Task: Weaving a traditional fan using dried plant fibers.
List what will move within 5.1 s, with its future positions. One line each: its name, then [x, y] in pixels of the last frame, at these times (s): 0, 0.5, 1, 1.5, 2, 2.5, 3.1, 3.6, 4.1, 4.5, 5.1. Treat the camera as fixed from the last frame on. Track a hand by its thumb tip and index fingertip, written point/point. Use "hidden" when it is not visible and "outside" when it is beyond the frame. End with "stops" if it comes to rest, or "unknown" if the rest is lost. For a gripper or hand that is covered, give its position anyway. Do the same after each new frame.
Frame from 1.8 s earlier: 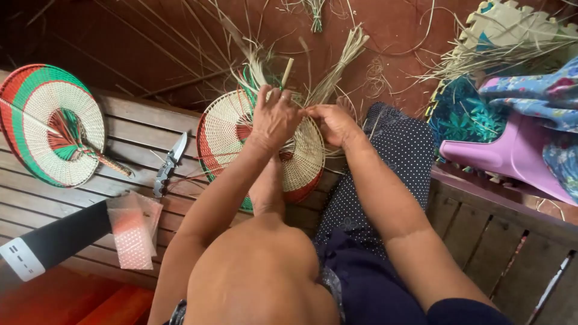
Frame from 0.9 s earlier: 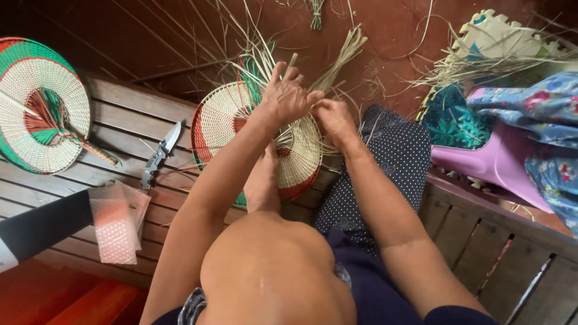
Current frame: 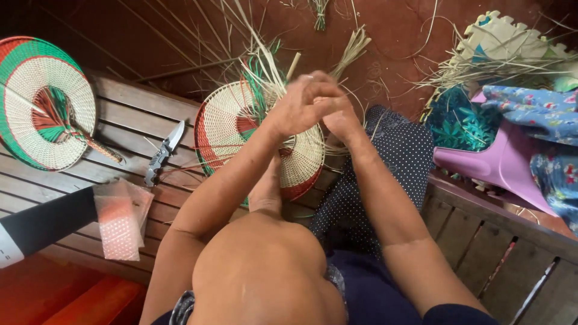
left hand: [344, 101]/[347, 102] [325, 99]/[304, 103] [308, 101]/[300, 105] [323, 102]/[304, 106] [306, 100]/[299, 102] [312, 110]/[306, 110] [313, 101]/[322, 109] [321, 104]/[301, 115] [310, 104]/[302, 99] [306, 104]/[300, 106] [297, 123]/[292, 121]
right hand: [300, 99]/[299, 97] [311, 111]/[306, 109] [310, 115]/[308, 108] [319, 100]/[313, 103] [309, 104]/[308, 106] [310, 113]/[306, 109] [306, 99]/[306, 109] [313, 101]/[311, 107] [308, 108]/[307, 109] [307, 108]/[307, 112] [306, 118]/[304, 110]

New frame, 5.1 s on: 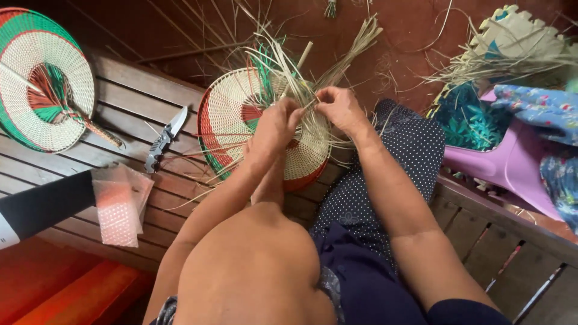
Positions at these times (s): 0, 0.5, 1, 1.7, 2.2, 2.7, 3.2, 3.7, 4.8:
left hand: [305, 114]/[300, 112] [297, 119]/[294, 119] [294, 121]/[297, 123] [296, 122]/[298, 121] [296, 121]/[298, 119] [291, 122]/[299, 124] [290, 116]/[290, 122] [292, 106]/[297, 89] [265, 166]/[262, 158]
right hand: [315, 109]/[312, 101] [313, 106]/[315, 88] [306, 114]/[308, 88] [310, 114]/[310, 88] [307, 112]/[308, 88] [297, 115]/[296, 92] [298, 119]/[298, 97] [292, 112]/[307, 84] [313, 101]/[313, 93]

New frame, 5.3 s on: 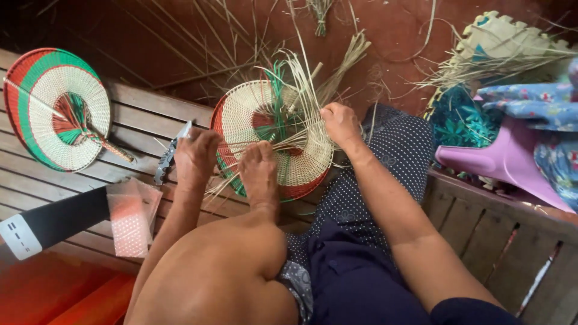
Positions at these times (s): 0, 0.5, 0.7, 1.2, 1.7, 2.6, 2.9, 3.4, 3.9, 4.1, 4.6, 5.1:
unfinished woven fan with loose fibers: [272, 140] [284, 126] [286, 125] [283, 138] [282, 135] [277, 137] stops
left hand: [220, 137]/[219, 138] [244, 144]/[250, 145] [252, 153]/[258, 155] [296, 131]/[303, 124] [302, 128]/[297, 115] [183, 85]/[176, 83] [194, 65]/[177, 54] [315, 129]/[310, 120] [311, 130]/[307, 127] stops
right hand: [320, 110]/[321, 111] [332, 110]/[334, 110] [331, 111]/[332, 109] [333, 126]/[331, 122] [332, 124]/[331, 121] [329, 127]/[328, 123] [334, 124]/[332, 121] [330, 123]/[329, 125] [331, 134]/[331, 129] [330, 156]/[328, 118] [337, 121]/[328, 104] [323, 130]/[321, 125]

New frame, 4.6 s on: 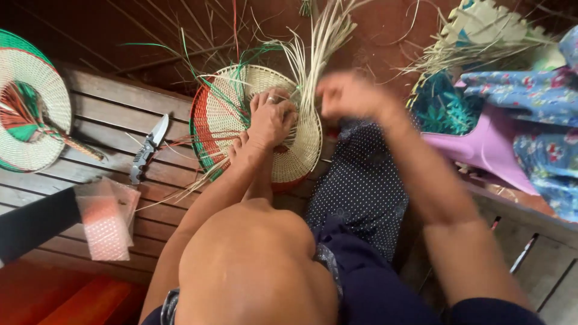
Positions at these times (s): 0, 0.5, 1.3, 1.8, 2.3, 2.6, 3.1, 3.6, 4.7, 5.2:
right hand: [326, 114]/[316, 95] [310, 120]/[307, 116] [305, 123]/[305, 118] [302, 123]/[304, 117] [302, 123]/[308, 114] [297, 128]/[303, 115] [298, 110]/[314, 110] [301, 123]/[309, 121] [301, 120]/[315, 119] [301, 107]/[314, 108]

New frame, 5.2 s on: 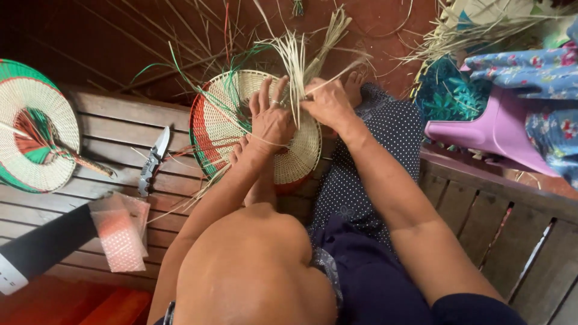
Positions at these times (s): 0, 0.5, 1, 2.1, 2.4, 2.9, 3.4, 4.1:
right hand: [296, 106]/[308, 106] [301, 112]/[311, 113] [303, 116]/[316, 117] [306, 115]/[310, 114] [305, 120]/[307, 114] [304, 110]/[308, 108] [303, 116]/[312, 113] [303, 102]/[309, 102]

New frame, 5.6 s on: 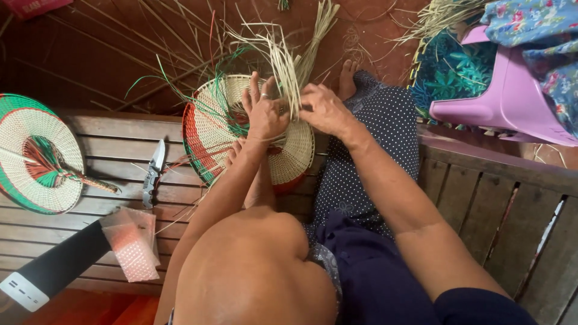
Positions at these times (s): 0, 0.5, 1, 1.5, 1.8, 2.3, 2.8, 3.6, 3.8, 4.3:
left hand: [292, 112]/[290, 107] [295, 112]/[293, 105] [295, 109]/[293, 104] [296, 109]/[294, 102] [294, 110]/[291, 105] [300, 111]/[293, 106] [301, 106]/[295, 100] [293, 107]/[283, 84] [279, 82]/[277, 69] [224, 22]/[200, 5]
right hand: [297, 118]/[299, 114] [295, 102]/[302, 103] [301, 120]/[299, 115] [299, 102]/[302, 102] [301, 111]/[301, 108] [295, 96]/[295, 96] [300, 112]/[296, 107] [280, 136]/[272, 115] [275, 130]/[271, 112] [308, 182]/[292, 178]

